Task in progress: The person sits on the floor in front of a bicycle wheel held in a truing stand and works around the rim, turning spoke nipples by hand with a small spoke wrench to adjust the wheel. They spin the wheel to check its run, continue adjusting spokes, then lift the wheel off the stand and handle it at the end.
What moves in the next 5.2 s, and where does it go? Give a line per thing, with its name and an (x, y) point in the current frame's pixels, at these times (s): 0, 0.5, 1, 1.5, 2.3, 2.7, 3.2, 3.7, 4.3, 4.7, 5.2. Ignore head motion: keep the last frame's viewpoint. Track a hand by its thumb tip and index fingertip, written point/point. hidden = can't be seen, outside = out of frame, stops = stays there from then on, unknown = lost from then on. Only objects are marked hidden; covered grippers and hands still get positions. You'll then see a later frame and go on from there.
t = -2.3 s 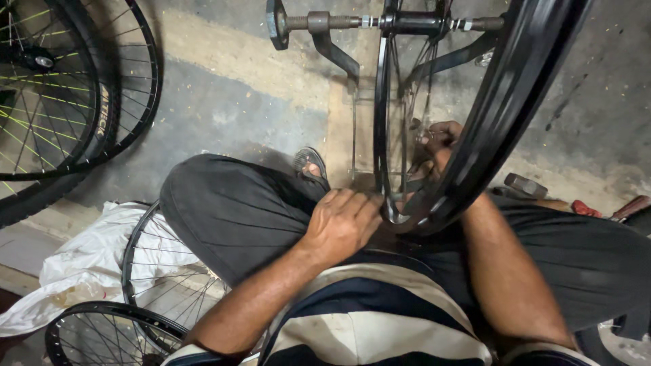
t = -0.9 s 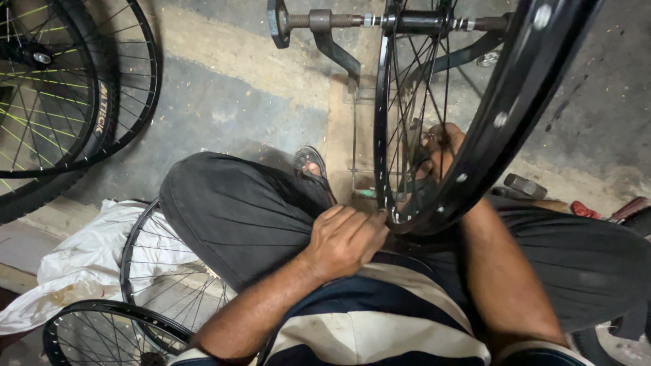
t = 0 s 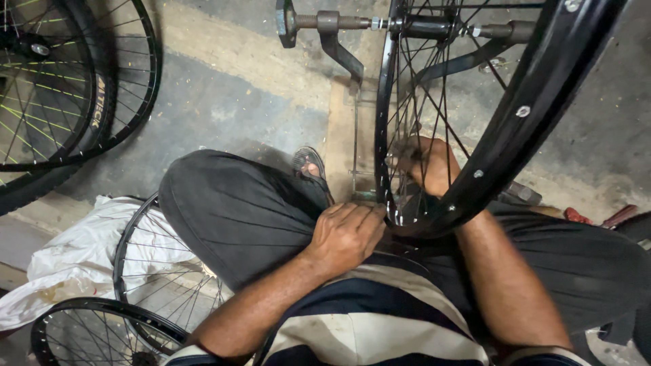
black spoked bicycle wheel: (429, 28) (433, 26) (434, 28) (431, 27) (427, 26) (427, 29) (427, 29) (427, 29) (429, 28) (439, 23) (472, 17)
small metal spoke wrench: (400, 155) (394, 152) (393, 153) (393, 152) (423, 149) (412, 163) (424, 160) (414, 168) (412, 173) (430, 163) (416, 165)
left hand: (383, 227)/(383, 210) (388, 227)/(387, 212) (390, 228)/(389, 211) (397, 231)/(390, 210) (362, 203)/(360, 193) (346, 153)/(345, 143) (346, 155)/(346, 144) (361, 175)/(359, 166) (411, 239)/(398, 217) (397, 145)/(388, 125) (421, 140)/(409, 118)
right hand: (397, 162)/(399, 154) (384, 162)/(401, 158) (382, 164)/(396, 160) (392, 159)/(390, 144) (428, 153)/(428, 138) (409, 160)/(409, 146) (426, 155)/(418, 156) (412, 175)/(410, 171) (415, 169)/(413, 169) (437, 159)/(431, 157) (421, 168)/(418, 159)

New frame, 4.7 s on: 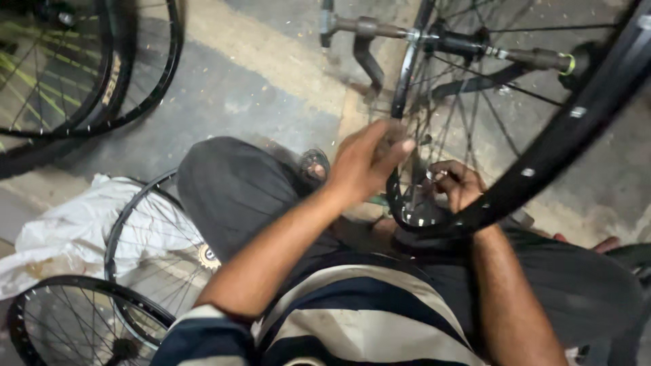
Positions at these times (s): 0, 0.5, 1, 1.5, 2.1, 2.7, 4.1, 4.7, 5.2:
black spoked bicycle wheel: (458, 45) (486, 44) (488, 44) (487, 44) (460, 46) (447, 46) (450, 45) (464, 46) (476, 46)
small metal spoke wrench: (431, 177) (420, 177) (417, 174) (415, 173) (438, 164) (430, 165) (428, 161) (409, 177) (407, 179)
left hand: (409, 154)/(401, 135) (428, 153)/(417, 131) (427, 153)/(417, 128) (427, 152)/(417, 128) (424, 167)/(421, 148) (384, 230)/(385, 210) (389, 235)/(389, 218) (416, 145)/(404, 114) (419, 156)/(411, 132)
right hand: (439, 174)/(433, 171) (425, 180)/(422, 171) (411, 174)/(415, 179) (409, 180)/(417, 181) (438, 171)/(440, 158) (432, 170)/(433, 157) (428, 172)/(429, 157) (413, 184)/(410, 169) (416, 191)/(408, 178)

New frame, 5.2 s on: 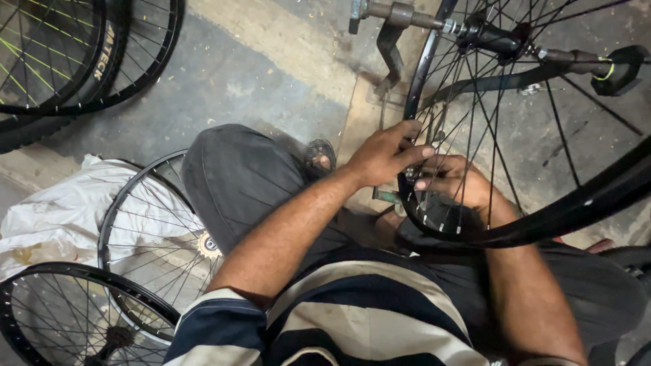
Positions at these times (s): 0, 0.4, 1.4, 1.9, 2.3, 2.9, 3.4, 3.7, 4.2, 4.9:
black spoked bicycle wheel: (495, 40) (495, 39) (470, 39) (470, 38) (470, 38) (473, 38) (471, 38) (473, 38) (473, 39) (468, 38)
small metal spoke wrench: (412, 174) (413, 173) (436, 152) (437, 153) (437, 152) (440, 153) (438, 154) (438, 154) (441, 154) (424, 158)
left hand: (429, 152)/(421, 126) (427, 151)/(419, 125) (387, 221)/(389, 204) (390, 224)/(393, 207) (392, 224)/(395, 207) (396, 226)/(397, 208) (392, 225)/(394, 207) (393, 227)/(397, 210) (394, 232)/(398, 216) (387, 222)/(389, 206)
right hand: (421, 187)/(413, 173) (406, 178)/(417, 174) (437, 160)/(441, 147) (439, 157)/(441, 143) (439, 158)/(440, 144) (440, 156)/(440, 141) (439, 156)/(439, 142) (439, 157)/(440, 142) (440, 155)/(440, 142) (422, 165)/(425, 149)

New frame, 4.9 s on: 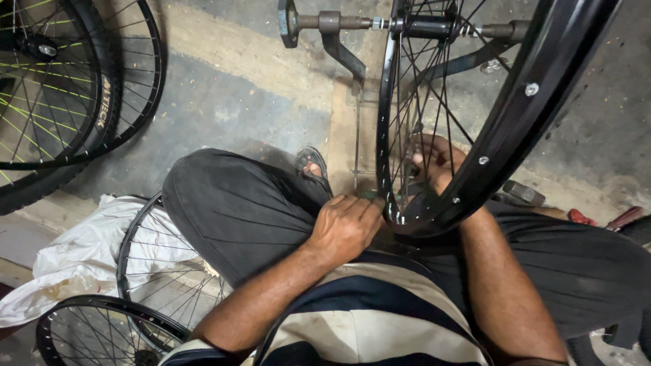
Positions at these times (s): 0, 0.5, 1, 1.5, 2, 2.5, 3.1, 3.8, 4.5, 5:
small metal spoke wrench: (417, 150) (393, 161) (391, 160) (415, 139) (432, 141) (415, 160) hidden hidden hidden hidden
left hand: (381, 221)/(380, 204) (384, 222)/(384, 205) (384, 223)/(384, 205) (417, 242)/(403, 220) (371, 214)/(366, 203) (348, 168)/(349, 151) (346, 170)/(349, 156) (409, 238)/(401, 213) (392, 236)/(388, 216) (388, 232)/(389, 211)
right hand: (415, 158)/(417, 141) (388, 170)/(402, 159) (385, 171)/(394, 162) (414, 146)/(418, 129) (421, 144)/(433, 128) (406, 161)/(407, 147) (396, 165)/(398, 153) (399, 162)/(400, 150) (409, 155)/(405, 147) (409, 162)/(409, 147)

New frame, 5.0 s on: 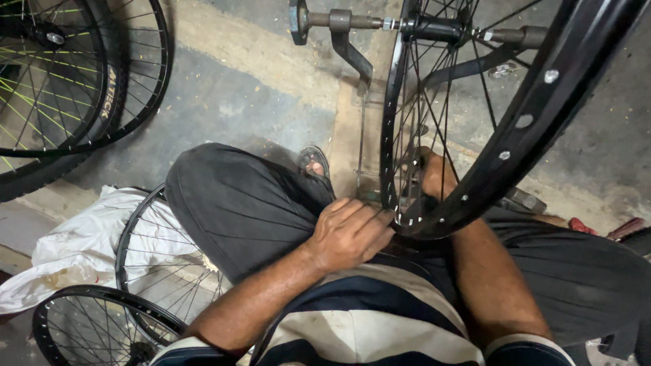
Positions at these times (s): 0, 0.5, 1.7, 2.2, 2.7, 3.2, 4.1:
small metal spoke wrench: hidden (405, 164) (398, 161) (429, 143) (406, 174) hidden hidden
left hand: (389, 233)/(390, 212) (391, 234)/(393, 216) (418, 235)/(407, 208) (375, 210)/(377, 198) (353, 166)/(354, 153) (356, 163)/(353, 154) (347, 136)/(343, 133)
right hand: (411, 165)/(412, 150) (406, 173)/(406, 150) (400, 172)/(397, 154) (427, 144)/(435, 132) (399, 172)/(394, 158) (418, 169)/(413, 164) (399, 159)/(396, 148)

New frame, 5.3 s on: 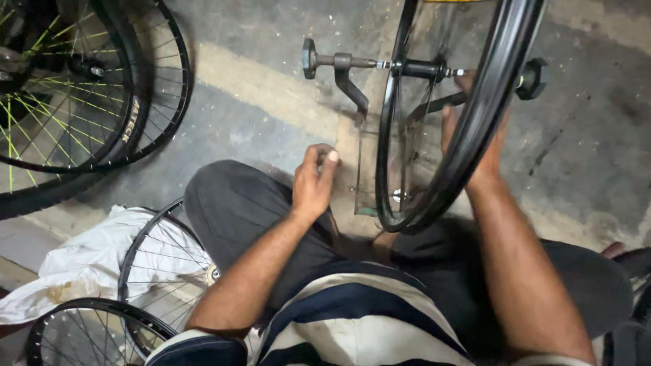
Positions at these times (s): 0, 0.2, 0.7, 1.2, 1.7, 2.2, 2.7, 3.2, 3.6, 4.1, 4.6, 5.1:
black spoked bicycle wheel: (422, 70) (419, 73) (419, 73) (419, 73) (419, 73) (438, 72) (430, 59) (429, 66) stops
left hand: (331, 156)/(329, 154) (338, 155)/(335, 155) (342, 160)/(339, 160) (344, 162)/(340, 161) (341, 163)/(337, 161) (401, 227)/(367, 155) (419, 188)/(394, 144) (354, 83)/(338, 48) (324, 41)/(318, 43) stops
right hand: (447, 115)/(461, 89) (405, 209)/(415, 161) (377, 222)/(401, 176) (373, 220)/(399, 176) (371, 222)/(396, 178) (370, 211)/(376, 179) (471, 69)/(498, 57) (474, 55)/(481, 66) (467, 60)/(481, 60) (464, 59)/(478, 60) (462, 67)/(474, 67) (471, 64)/(487, 62)

